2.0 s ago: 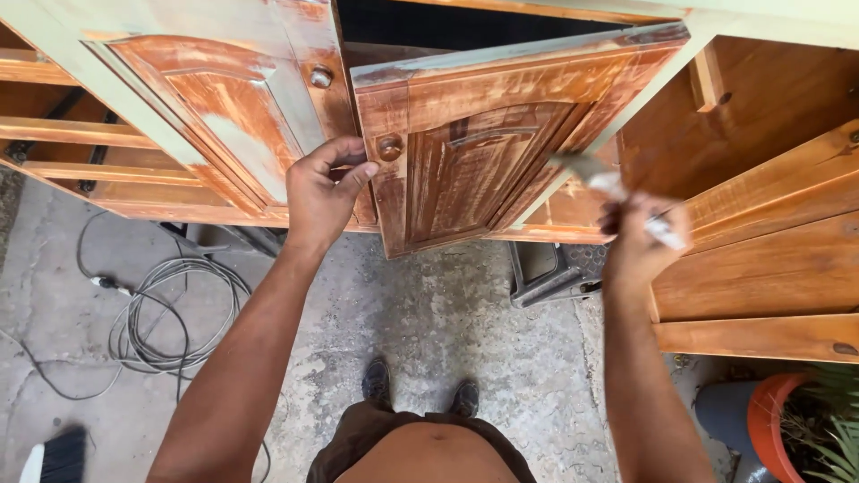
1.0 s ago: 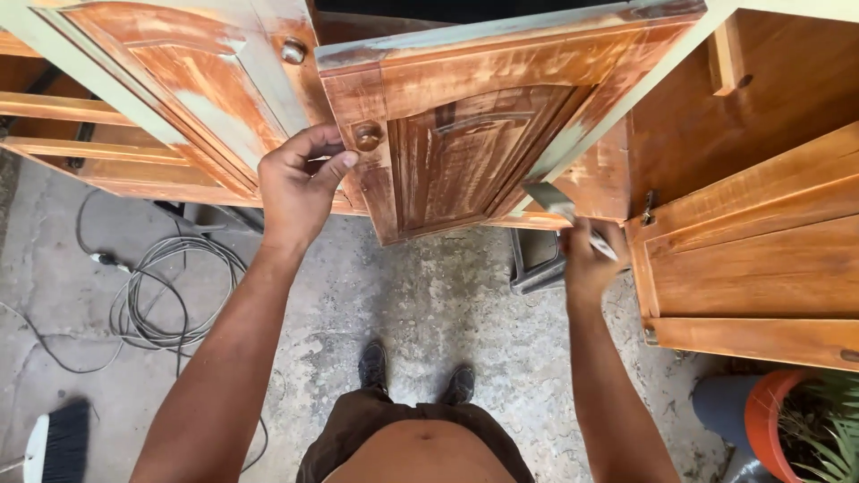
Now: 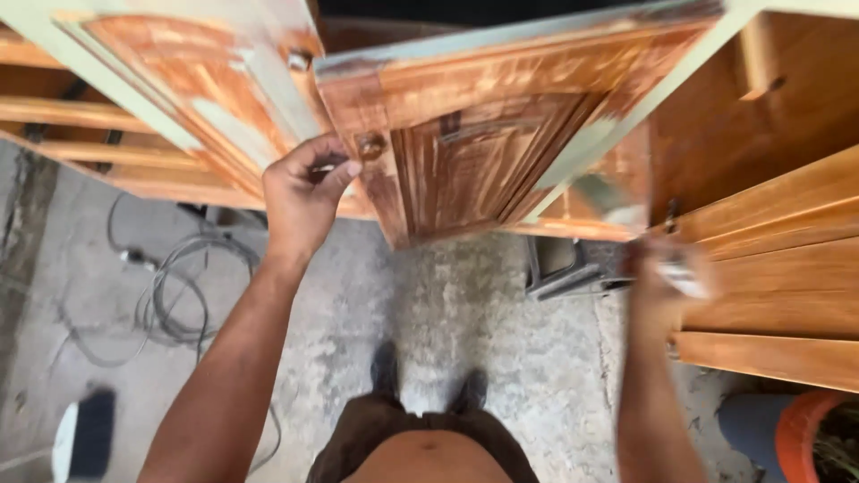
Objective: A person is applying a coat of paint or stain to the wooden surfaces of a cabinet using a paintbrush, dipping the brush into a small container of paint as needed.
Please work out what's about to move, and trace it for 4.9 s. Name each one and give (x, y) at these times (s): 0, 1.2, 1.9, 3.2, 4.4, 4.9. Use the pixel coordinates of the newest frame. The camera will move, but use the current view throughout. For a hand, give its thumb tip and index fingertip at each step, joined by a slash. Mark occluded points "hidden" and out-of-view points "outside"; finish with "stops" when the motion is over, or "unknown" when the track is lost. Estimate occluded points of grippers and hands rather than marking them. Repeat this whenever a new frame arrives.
white-handled paintbrush: (634, 225) (558, 269) (529, 261) (524, 264) (531, 256) (560, 239)
sanded wooden cabinet door with knob: (490, 141) (454, 155) (458, 151) (457, 148) (459, 149) (459, 142)
left hand: (362, 160)/(350, 146) (358, 177)/(346, 157) (349, 171)/(336, 162) stops
right hand: (653, 234)/(655, 242) (568, 282)/(567, 287) (541, 267)/(540, 268) (531, 282)/(536, 279) (538, 271)/(542, 275) (564, 261)/(571, 267)

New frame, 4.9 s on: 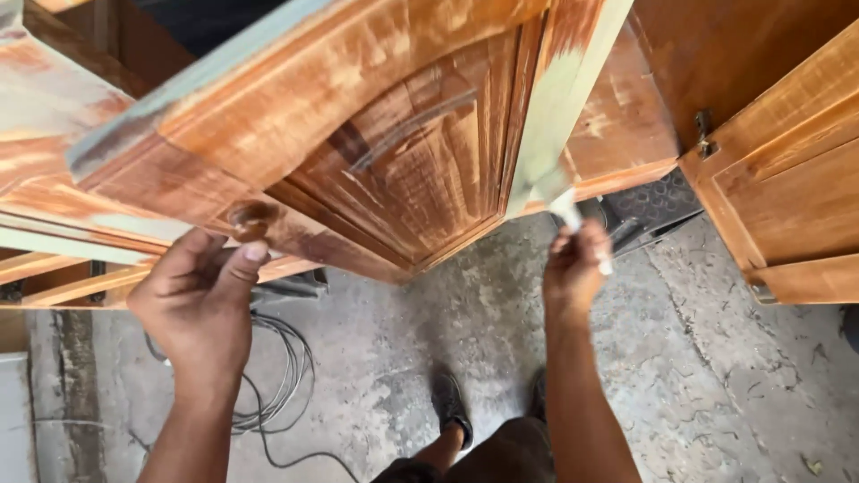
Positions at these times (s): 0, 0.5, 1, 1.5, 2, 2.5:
white-handled paintbrush: (568, 212) (665, 157) (587, 134) (588, 161) (600, 171) (593, 181)
sanded wooden cabinet door with knob: (383, 154) (381, 147) (320, 154) (326, 157) (337, 153) (351, 141)
left hand: (261, 248)/(234, 239) (235, 231)/(216, 232) (194, 231)/(181, 237) (202, 232)/(190, 242) (207, 230)/(195, 237) (218, 222)/(204, 221)
right hand: (582, 237)/(592, 240) (741, 163)/(712, 174) (645, 124)/(649, 142) (629, 145)/(630, 165) (626, 153)/(632, 177) (620, 173)/(614, 190)

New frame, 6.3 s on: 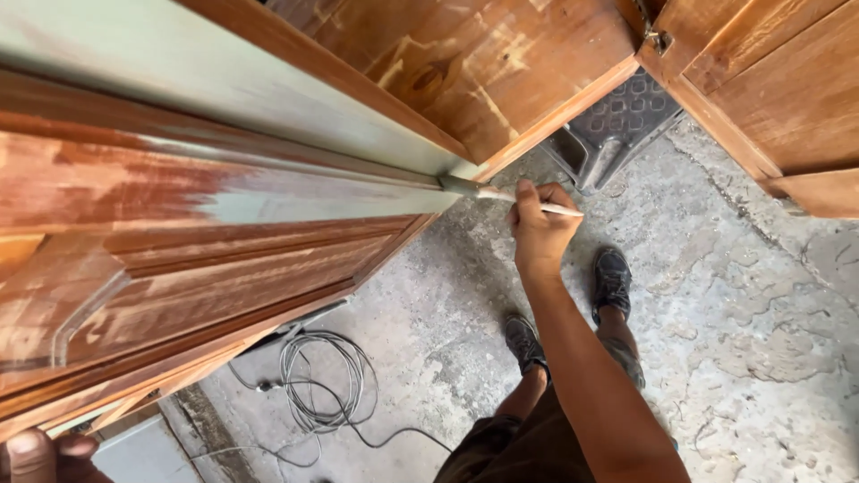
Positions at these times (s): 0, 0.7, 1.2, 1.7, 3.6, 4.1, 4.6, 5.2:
white-handled paintbrush: (502, 196) (511, 206) (476, 146) (437, 185) hidden hidden hidden hidden
sanded wooden cabinet door with knob: hidden (173, 271) (198, 314) (166, 381) outside outside (10, 466) outside
right hand: (529, 185)/(527, 209) (564, 197)/(568, 231) (613, 169)/(608, 200) (561, 169)/(588, 238) unknown

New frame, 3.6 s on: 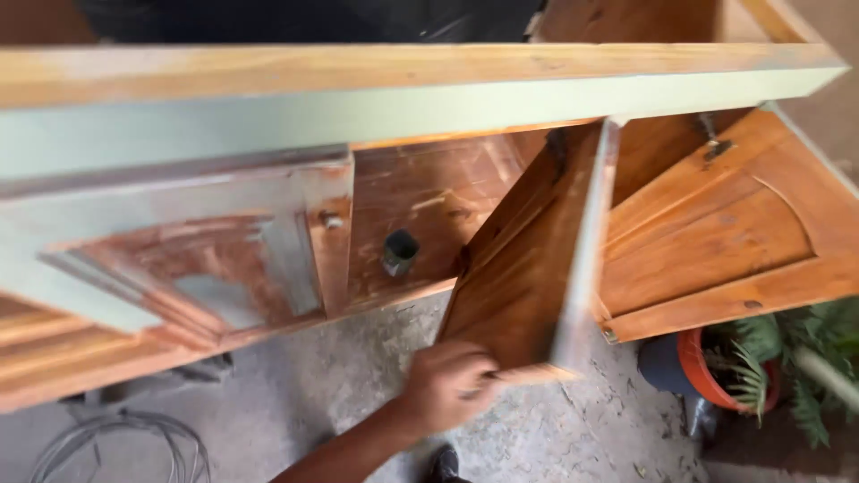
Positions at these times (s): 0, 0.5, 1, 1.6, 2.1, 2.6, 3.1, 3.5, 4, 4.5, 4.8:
white-handled paintbrush: hidden (730, 165) (690, 125) (671, 129) (746, 161) (720, 165) (740, 157) (715, 151) (672, 208) (626, 272) (593, 317)
sanded wooden cabinet door with knob: (530, 262) (478, 230) (488, 228) (497, 217) (505, 226) (512, 221) (494, 232) (484, 244) (565, 264) (591, 274) (591, 274)
left hand: (506, 368)/(494, 372) (391, 288)/(393, 272) (393, 297)/(391, 279) (398, 297)/(400, 283) (413, 313)/(414, 298) (410, 310)/(414, 302) (409, 307)/(409, 291) (414, 324)/(410, 312) (595, 386)/(562, 390) (521, 342)/(517, 347) (357, 326)/(355, 315)

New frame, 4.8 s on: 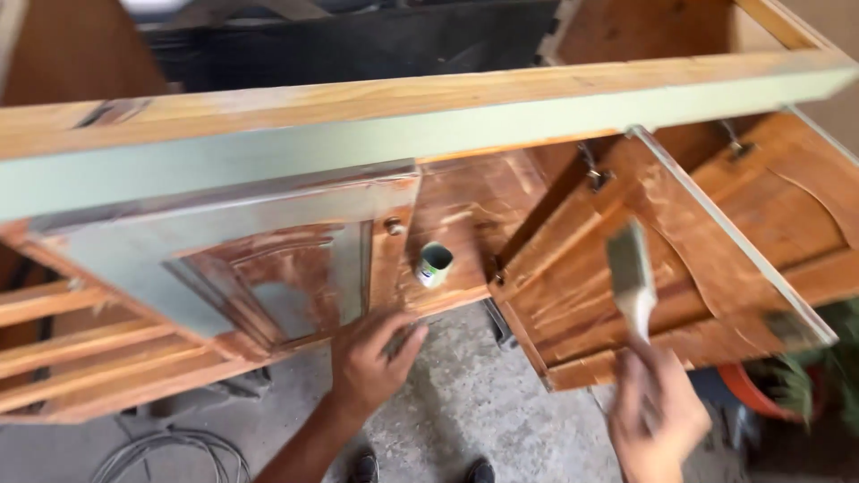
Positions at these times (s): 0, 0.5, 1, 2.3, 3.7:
white-handled paintbrush: (639, 315) (623, 208) (722, 278) hidden (814, 184)
left hand: (423, 329)/(419, 319) (421, 399)/(421, 392) (433, 406)/(433, 403) (485, 424)/(483, 416) (550, 420)/(541, 412)
right hand: (641, 358)/(634, 340) (612, 226)/(611, 217) (740, 280)/(730, 294) unknown

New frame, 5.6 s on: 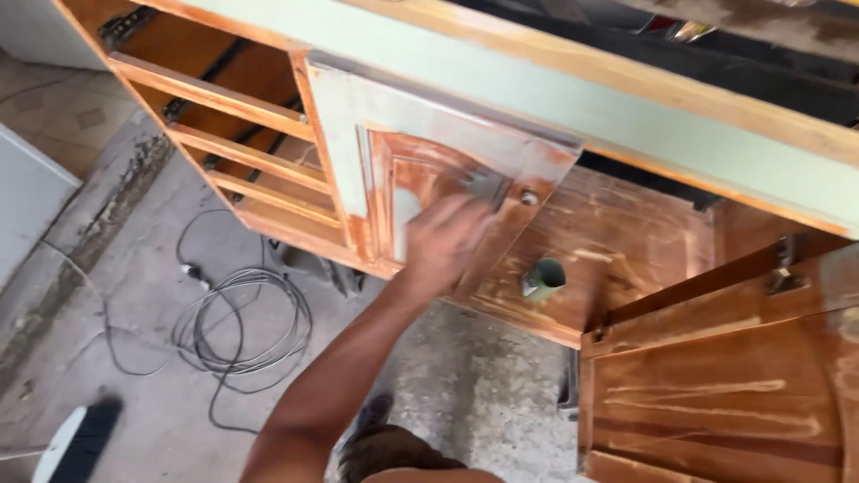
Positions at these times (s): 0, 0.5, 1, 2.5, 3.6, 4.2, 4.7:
white-handled paintbrush: hidden hidden (566, 363) (611, 348) hidden (599, 364) (587, 358)
cabinet door with pale green patches: (429, 195) (422, 191) (288, 237) (254, 250) stops
small green paint can: (542, 279) (542, 279) (542, 279) (542, 279) (550, 288) (557, 350) (555, 352)
left hand: (497, 221)/(495, 207) (525, 231)/(525, 216) (182, 310)/(185, 307) (345, 392)/(343, 391) (552, 309)/(541, 267) (537, 377)/(552, 318) (531, 380)/(545, 318)

